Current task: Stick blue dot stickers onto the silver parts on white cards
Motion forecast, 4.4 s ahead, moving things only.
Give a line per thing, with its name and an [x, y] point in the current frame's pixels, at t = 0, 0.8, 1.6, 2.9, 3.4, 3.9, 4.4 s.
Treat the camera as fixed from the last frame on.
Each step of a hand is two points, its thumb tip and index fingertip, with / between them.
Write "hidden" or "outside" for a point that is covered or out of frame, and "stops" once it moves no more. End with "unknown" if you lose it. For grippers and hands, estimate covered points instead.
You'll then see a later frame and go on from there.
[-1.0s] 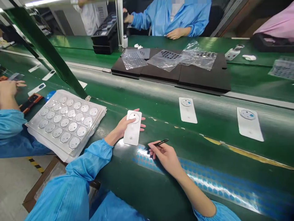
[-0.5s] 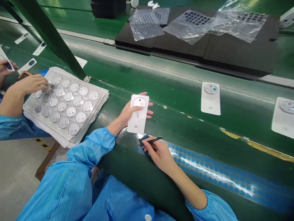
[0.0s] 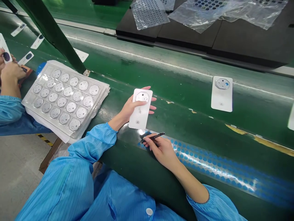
black tweezers: [154, 137] [206, 126] [207, 125] [208, 125] [187, 125] [186, 125] [165, 128]
white card with silver disc: [141, 109] [157, 135] [159, 135] [159, 132] [169, 136] [170, 137] [154, 119]
blue dot sticker: hidden [169, 130] [171, 131] hidden hidden [176, 128] hidden
left hand: [148, 103]/[149, 88] [170, 135]/[176, 120] [171, 135]/[177, 121] [166, 122]/[164, 118] [169, 132]/[167, 120] [170, 132]/[168, 121] [155, 108]/[149, 104]
right hand: [146, 138]/[144, 141] [194, 123]/[185, 127] [192, 123]/[183, 127] [195, 122]/[186, 123] [172, 125]/[174, 129] [174, 126]/[174, 129] [155, 130]/[155, 132]

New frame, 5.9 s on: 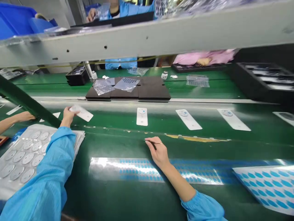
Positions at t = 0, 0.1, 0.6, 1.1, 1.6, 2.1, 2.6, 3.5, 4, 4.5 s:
black tweezers: [153, 142] [150, 143] [128, 151] [131, 147] [138, 140] [138, 140] [138, 140] [143, 140] [135, 147] [132, 150]
white card with silver disc: [82, 113] [81, 110] [105, 145] [111, 151] [120, 164] [120, 165] [120, 164] [122, 162] [129, 162] [120, 154]
left hand: [85, 107]/[75, 107] [82, 104]/[75, 104] [107, 135]/[110, 126] [117, 143]/[119, 135] [128, 156]/[128, 149] [128, 156]/[127, 149] [128, 155]/[127, 149] [126, 149]/[125, 145] [128, 155]/[129, 144] [117, 143]/[119, 141]
right hand: [148, 142]/[144, 142] [143, 144]/[140, 144] [122, 153]/[123, 158] [127, 146]/[126, 152] [131, 142]/[131, 147] [131, 141]/[131, 148] [131, 141]/[130, 147] [137, 140]/[134, 142] [126, 150]/[129, 147] [124, 152]/[126, 152]

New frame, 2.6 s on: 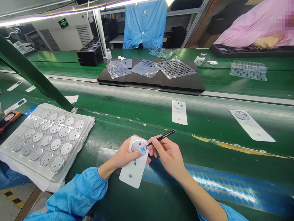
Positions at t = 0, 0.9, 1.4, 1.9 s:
black tweezers: [161, 138] [170, 139] [155, 144] [148, 146]
white card with silver disc: [134, 161] [136, 159] [144, 158] [133, 146]
left hand: [146, 154]/[144, 145] [144, 146]/[140, 140] [146, 153]/[145, 139] [132, 137]/[133, 133]
right hand: [151, 138]/[148, 144] [161, 138]/[155, 139] [143, 146]/[144, 143] [139, 147]/[139, 146]

